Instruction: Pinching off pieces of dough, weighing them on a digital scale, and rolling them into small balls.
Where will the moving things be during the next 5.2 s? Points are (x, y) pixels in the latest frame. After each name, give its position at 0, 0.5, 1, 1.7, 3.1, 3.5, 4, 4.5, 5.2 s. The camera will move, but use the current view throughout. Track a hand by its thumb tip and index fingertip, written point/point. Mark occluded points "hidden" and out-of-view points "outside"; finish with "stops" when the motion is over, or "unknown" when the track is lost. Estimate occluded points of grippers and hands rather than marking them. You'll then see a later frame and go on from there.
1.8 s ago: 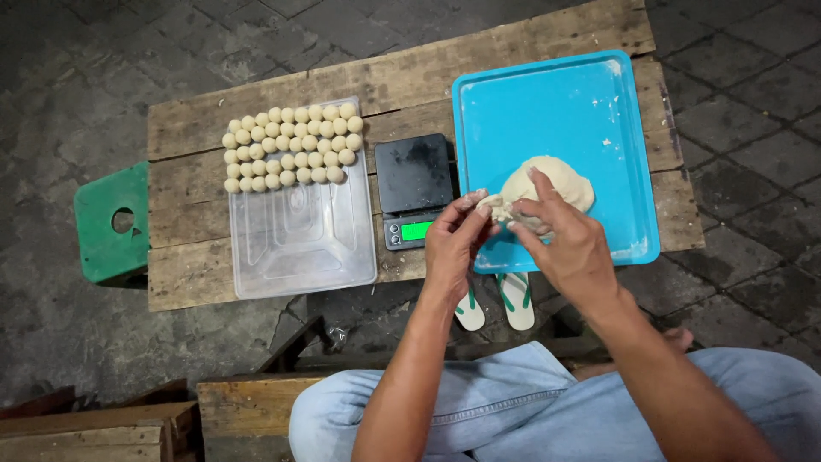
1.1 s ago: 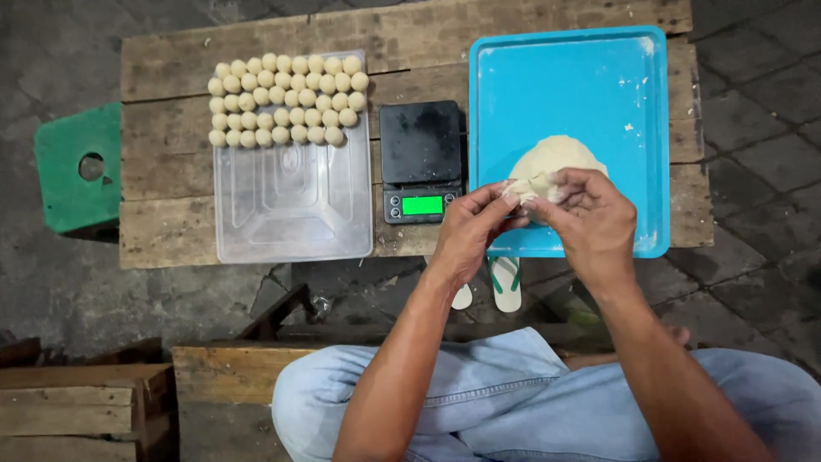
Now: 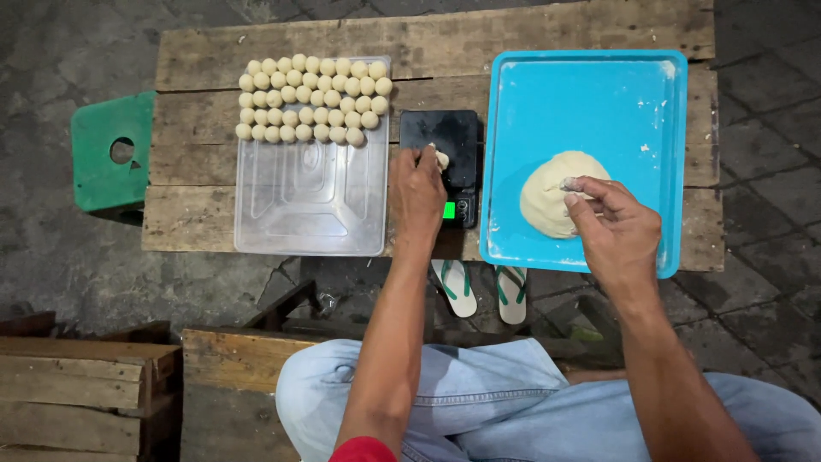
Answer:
left hand: (432, 165)/(432, 156) (436, 164)/(441, 153) (539, 224)/(529, 228) (529, 265)/(540, 269) (426, 145)/(424, 142) (439, 164)/(435, 142) (534, 210)/(529, 216) (570, 264)/(555, 259) (436, 156)/(426, 130)
right hand: (573, 198)/(573, 182) (577, 197)/(577, 181) (583, 206)/(602, 200) (590, 218)/(596, 207) (611, 179)/(583, 194) (608, 179)/(582, 193) (605, 184)/(608, 185) (582, 199)/(596, 200) (586, 191)/(593, 192)

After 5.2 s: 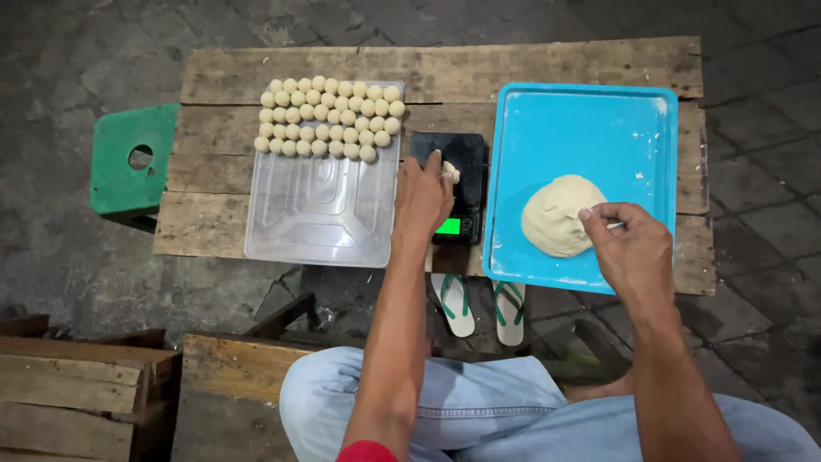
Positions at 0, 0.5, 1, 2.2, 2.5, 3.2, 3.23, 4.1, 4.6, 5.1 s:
small dough piece: (449, 172) (487, 188) (531, 232) (549, 223) (552, 227) hidden hidden hidden hidden hidden
left hand: (445, 176)/(437, 151) (490, 197)/(485, 186) (528, 240)/(529, 216) (532, 223)/(530, 212) (540, 220)/(547, 222) (520, 219)/(567, 230) (508, 217)/(555, 213) (517, 236)/(541, 236) (524, 212)/(558, 196) (540, 231)/(564, 225)
right hand: (587, 213)/(593, 214) (561, 232)/(567, 206) (535, 236)/(541, 219) (563, 235)/(583, 220) (546, 238)/(565, 215) (544, 268)/(547, 209) (522, 284)/(522, 222) (515, 273)/(521, 214) (513, 267)/(506, 223) (532, 272)/(514, 219)

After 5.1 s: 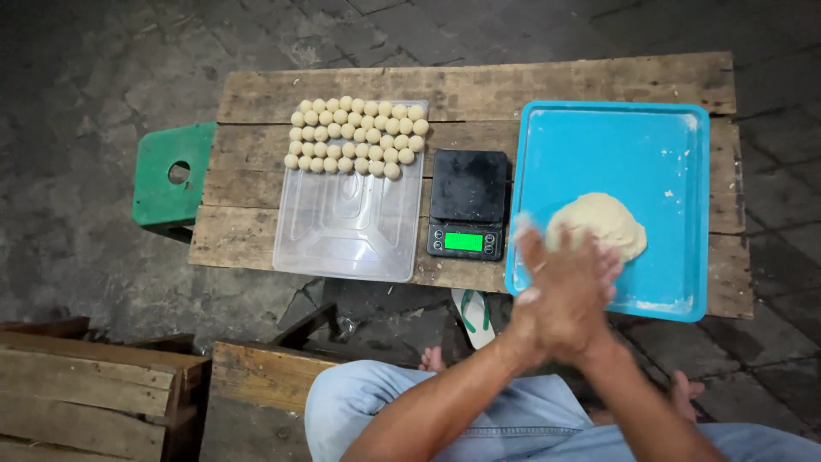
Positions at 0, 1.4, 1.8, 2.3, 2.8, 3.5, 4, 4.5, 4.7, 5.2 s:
left hand: (563, 249)/(589, 244) (409, 183)/(410, 162) (391, 188)/(388, 170) (391, 196)/(391, 181) (406, 195)/(405, 175) (540, 328)/(547, 297) (543, 324)/(547, 303) (540, 309)/(549, 302) stops
right hand: (556, 293)/(537, 239) (612, 233)/(606, 200) (611, 228)/(620, 202) (626, 225)/(632, 208) (624, 226)/(627, 211) (630, 282)/(629, 270) (664, 261)/(651, 250) (614, 277)/(642, 243) (590, 281)/(619, 238) (591, 256)/(593, 245)

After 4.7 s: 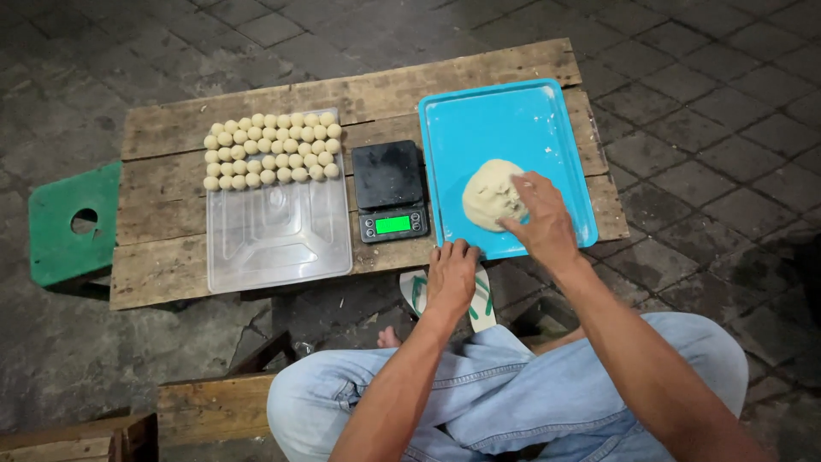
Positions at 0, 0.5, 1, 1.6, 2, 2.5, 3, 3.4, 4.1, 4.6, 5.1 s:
small dough piece: hidden hidden (513, 208) (495, 200) (468, 217) (468, 224) (462, 212) (452, 222) (476, 217) stops
left hand: (469, 264)/(476, 257) (469, 266)/(475, 256) (471, 263)/(473, 261) (485, 245)/(469, 226) (468, 228)/(461, 215) (478, 233)/(461, 209) (466, 227)/(452, 200) (464, 225)/(452, 214) (470, 232)/(458, 204) (461, 225)/(455, 208) (465, 222)/(459, 213)
right hand: (502, 227)/(514, 185) (500, 209)/(500, 199) (510, 211)/(517, 196) (536, 186)/(527, 164) (513, 201)/(498, 187) (496, 228)/(502, 183) (490, 228)/(491, 184) (492, 222)/(496, 184) (489, 212)/(488, 208) (483, 213)/(482, 214) (473, 225)/(477, 217)

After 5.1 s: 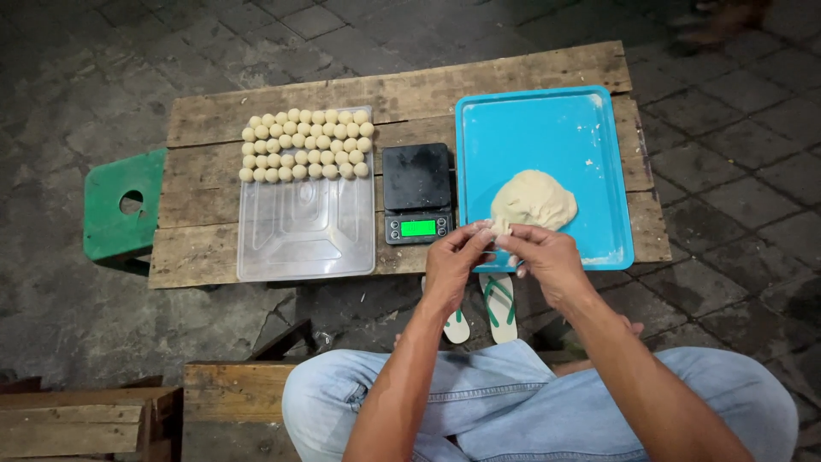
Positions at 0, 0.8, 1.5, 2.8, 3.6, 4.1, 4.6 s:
small dough piece: (499, 227) (447, 193) (418, 174) stops
left hand: (492, 235)/(486, 225) (441, 197)/(438, 188) (410, 190)/(407, 168) (507, 277)/(511, 274) (503, 279)/(509, 270) (509, 276)/(513, 270) (510, 276)/(513, 269)
right hand: (500, 239)/(504, 230) (530, 221)/(535, 197) (561, 204)/(563, 189) (540, 227)/(544, 211) (548, 215)/(554, 207) (563, 206)/(567, 194) (544, 220)/(553, 209)

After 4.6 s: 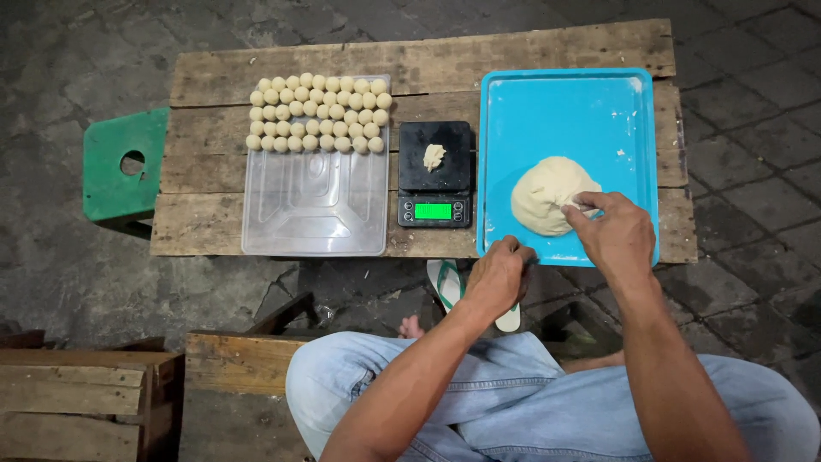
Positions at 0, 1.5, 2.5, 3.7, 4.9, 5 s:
small dough piece: (434, 157) (516, 214) (526, 204) (500, 204) hidden hidden
left hand: (527, 269)/(530, 261) (511, 219)/(509, 206) (514, 206)/(512, 194) (493, 193)/(501, 184) (492, 188)/(538, 187) (486, 197)/(524, 179)
right hand: (570, 212)/(580, 201) (528, 222)/(529, 205) (537, 213)/(542, 200) (500, 228)/(519, 196) (495, 254)/(492, 207) (489, 261)/(493, 197)

